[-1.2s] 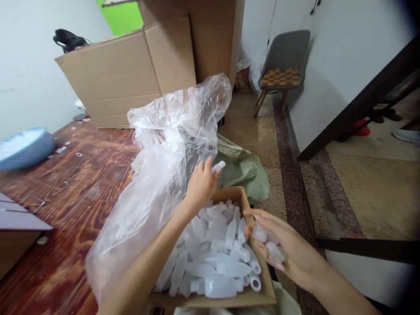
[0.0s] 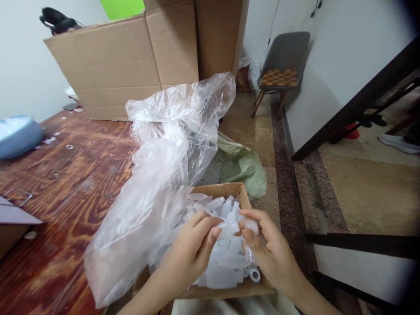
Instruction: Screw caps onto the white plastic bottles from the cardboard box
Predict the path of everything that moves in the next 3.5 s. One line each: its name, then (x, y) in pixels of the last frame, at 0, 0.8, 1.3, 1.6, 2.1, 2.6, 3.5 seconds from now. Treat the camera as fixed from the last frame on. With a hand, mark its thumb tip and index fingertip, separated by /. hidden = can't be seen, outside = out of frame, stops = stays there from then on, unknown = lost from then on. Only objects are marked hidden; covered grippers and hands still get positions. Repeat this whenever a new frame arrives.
white plastic bottle: (223, 227) (221, 257) (215, 258) (214, 255) (229, 254) (215, 167) hidden
handful of translucent caps: (251, 238) (242, 261) hidden hidden hidden (265, 282) (265, 280)
left hand: (218, 230)/(228, 230) (211, 233)/(216, 256) (200, 240)/(208, 255) (198, 238)/(202, 261) (216, 227)/(220, 251) (221, 171)/(219, 167) (222, 258)/(218, 249)
right hand: (242, 230)/(238, 218) (235, 270)/(228, 249) (250, 273)/(229, 253) (248, 268)/(222, 249) (244, 271)/(233, 243) (252, 243)/(235, 253) (247, 245)/(241, 250)

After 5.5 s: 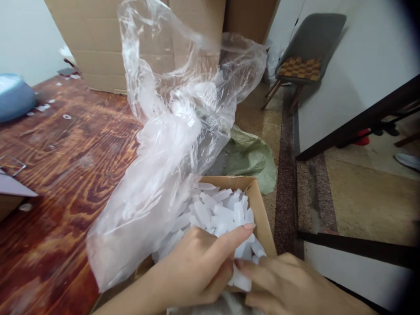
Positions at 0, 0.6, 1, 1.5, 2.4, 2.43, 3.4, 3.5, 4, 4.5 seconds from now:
white plastic bottle: (238, 275) (240, 174) hidden hidden hidden hidden hidden hidden hidden hidden
white plastic bottle: hidden hidden hidden (232, 237) (237, 268) (238, 270) hidden hidden hidden hidden
white plastic bottle: hidden hidden hidden hidden hidden hidden hidden hidden (259, 262) (256, 282)
handful of translucent caps: hidden (289, 269) (298, 276) (284, 261) hidden hidden (300, 257) (287, 247) (284, 265) (277, 283)
left hand: (221, 256)/(250, 227) (239, 174)/(242, 163) (227, 233)/(221, 233) (229, 246)/(232, 234) (229, 239)/(227, 257) (229, 239)/(226, 258) (251, 247)/(238, 236) (250, 246)/(242, 238) (267, 244)/(272, 248) (263, 252)/(267, 252)

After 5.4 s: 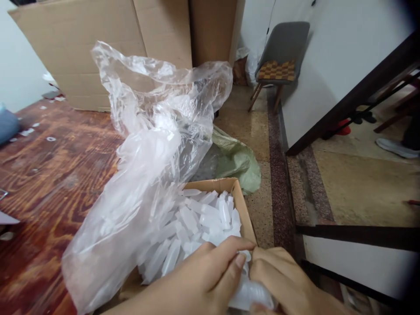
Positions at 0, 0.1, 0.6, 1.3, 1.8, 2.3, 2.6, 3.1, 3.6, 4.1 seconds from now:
large clear plastic bag: (150, 166) (150, 166) (150, 166) (150, 166) (150, 166) (150, 166) (150, 166) (150, 166) (145, 137) (131, 129)
white plastic bottle: hidden hidden hidden (232, 276) (225, 314) outside outside (206, 162) hidden hidden
handful of translucent caps: (261, 294) (263, 285) (282, 247) (258, 263) (241, 313) outside outside hidden hidden hidden
left hand: (245, 262)/(257, 253) (247, 257)/(258, 248) (233, 246)/(224, 241) (238, 277)/(239, 280) (231, 281)/(225, 299) (235, 297)/(224, 314) (248, 285)/(238, 305) (215, 171)/(208, 169) (170, 178)/(165, 173) (132, 165)/(126, 157)
right hand: (251, 302)/(249, 290) (250, 289)/(251, 288) (278, 238)/(275, 234) (259, 268)/(248, 249) outside/(237, 306) unknown

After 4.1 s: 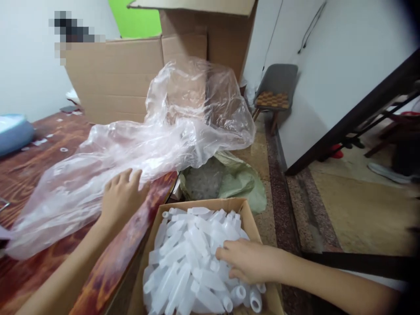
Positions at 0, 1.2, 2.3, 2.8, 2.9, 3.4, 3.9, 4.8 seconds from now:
large clear plastic bag: (154, 149) (161, 173) stops
white plastic bottle: hidden (231, 260) (222, 239) (230, 251) (233, 253) (239, 260) (255, 262) hidden
translucent bottle cap: hidden hidden (247, 249) (250, 260) (251, 260) (257, 267) (274, 266) hidden
left hand: (148, 181)/(142, 173) (230, 273)/(228, 264) (227, 243)/(218, 234) (233, 239)/(226, 241) (238, 247)/(230, 247) (237, 243)/(229, 254) (252, 247)/(244, 258) (226, 246)/(226, 239)
right hand: (233, 278)/(225, 262) (230, 225)/(229, 227) (249, 249)/(239, 245) (253, 270)/(244, 250) (254, 268)/(246, 259) (275, 282)/(256, 263) (271, 272)/(261, 256) unknown

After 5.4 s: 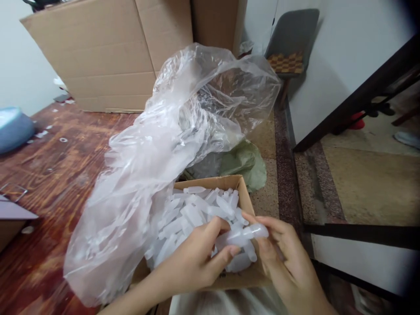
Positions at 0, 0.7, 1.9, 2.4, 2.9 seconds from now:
white plastic bottle: (238, 236) (230, 251) hidden hidden hidden
translucent bottle cap: (261, 231) (250, 251) hidden hidden hidden
translucent bottle cap: hidden hidden hidden (267, 198) (262, 213)
left hand: (236, 248)/(230, 241) (220, 233)/(223, 252) (227, 231)/(224, 232) (228, 262)/(226, 248) (224, 236)/(237, 217)
right hand: (260, 240)/(254, 219) (258, 268)/(247, 250) (237, 172)/(238, 166) (259, 197)/(257, 194) (263, 215)/(255, 206)

